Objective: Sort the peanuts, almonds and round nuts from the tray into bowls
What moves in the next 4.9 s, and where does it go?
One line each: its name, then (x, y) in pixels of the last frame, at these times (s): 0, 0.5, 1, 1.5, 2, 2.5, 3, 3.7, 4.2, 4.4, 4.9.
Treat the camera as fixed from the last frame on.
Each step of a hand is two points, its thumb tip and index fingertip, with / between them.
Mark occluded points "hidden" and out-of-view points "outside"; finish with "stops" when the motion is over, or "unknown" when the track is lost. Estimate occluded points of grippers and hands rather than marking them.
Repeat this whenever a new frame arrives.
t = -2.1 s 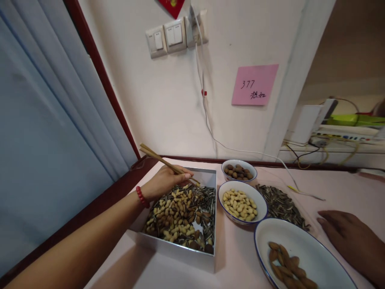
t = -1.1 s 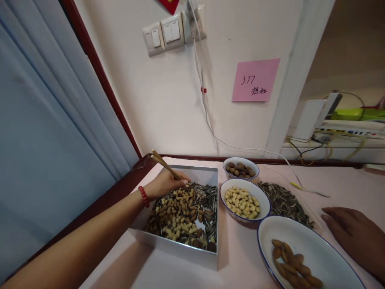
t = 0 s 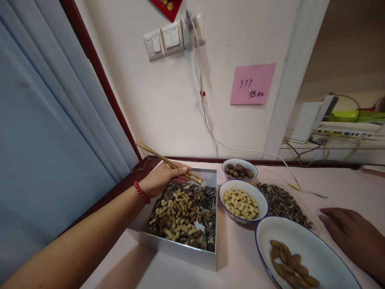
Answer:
pair of wooden chopsticks: (169, 162) (197, 162) (164, 179) (166, 182) (164, 176) (196, 158) (165, 172) (168, 183) (160, 173) (171, 158) (182, 156)
left hand: (192, 169)/(192, 170) (223, 174)/(223, 176) (182, 192)/(183, 193) (182, 196)/(182, 199) (183, 189)/(181, 193) (220, 167)/(221, 170) (186, 186)/(186, 189) (181, 197)/(179, 200) (180, 185)/(179, 188) (194, 171)/(195, 173) (206, 168)/(206, 172)

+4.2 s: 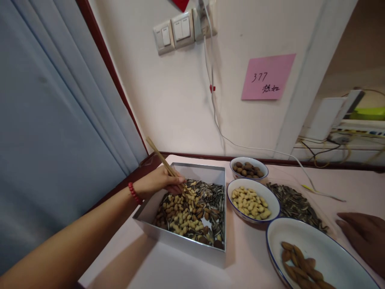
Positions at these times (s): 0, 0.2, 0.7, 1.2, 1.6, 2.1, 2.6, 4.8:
pair of wooden chopsticks: (168, 168) (179, 153) (191, 152) (181, 176) (184, 180) (177, 172) (202, 152) (213, 159)
left hand: (188, 181)/(186, 183) (204, 166)/(203, 169) (216, 164)/(215, 168) (197, 190)/(196, 192) (197, 194)/(199, 195) (196, 185)/(194, 188) (231, 168)/(231, 169) (237, 174)/(241, 173)

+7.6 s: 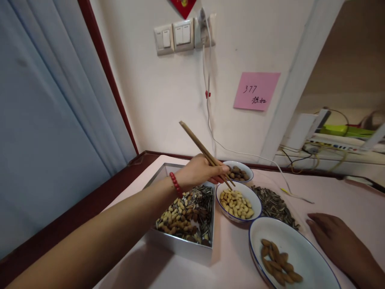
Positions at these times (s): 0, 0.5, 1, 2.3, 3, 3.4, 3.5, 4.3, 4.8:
pair of wooden chopsticks: (208, 155) (168, 159) (173, 169) (215, 160) (166, 175) (172, 179) (173, 180) (182, 155) (210, 161)
left hand: (231, 169)/(230, 171) (190, 174)/(190, 176) (187, 184)/(185, 187) (240, 172)/(237, 176) (184, 188)/(181, 190) (187, 193)/(183, 197) (187, 194)/(184, 197) (203, 166)/(205, 169) (231, 176)/(229, 179)

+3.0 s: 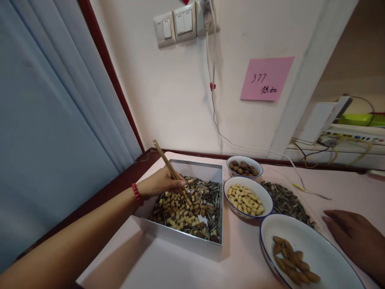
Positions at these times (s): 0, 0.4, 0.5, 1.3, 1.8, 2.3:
pair of wooden chopsticks: (172, 171) (178, 175) (179, 175) (188, 150) (217, 156) (171, 169)
left hand: (190, 184)/(187, 186) (193, 189)/(190, 192) (194, 189)/(191, 192) (210, 161)/(211, 164) (240, 171)/(238, 174) (188, 182)/(186, 183)

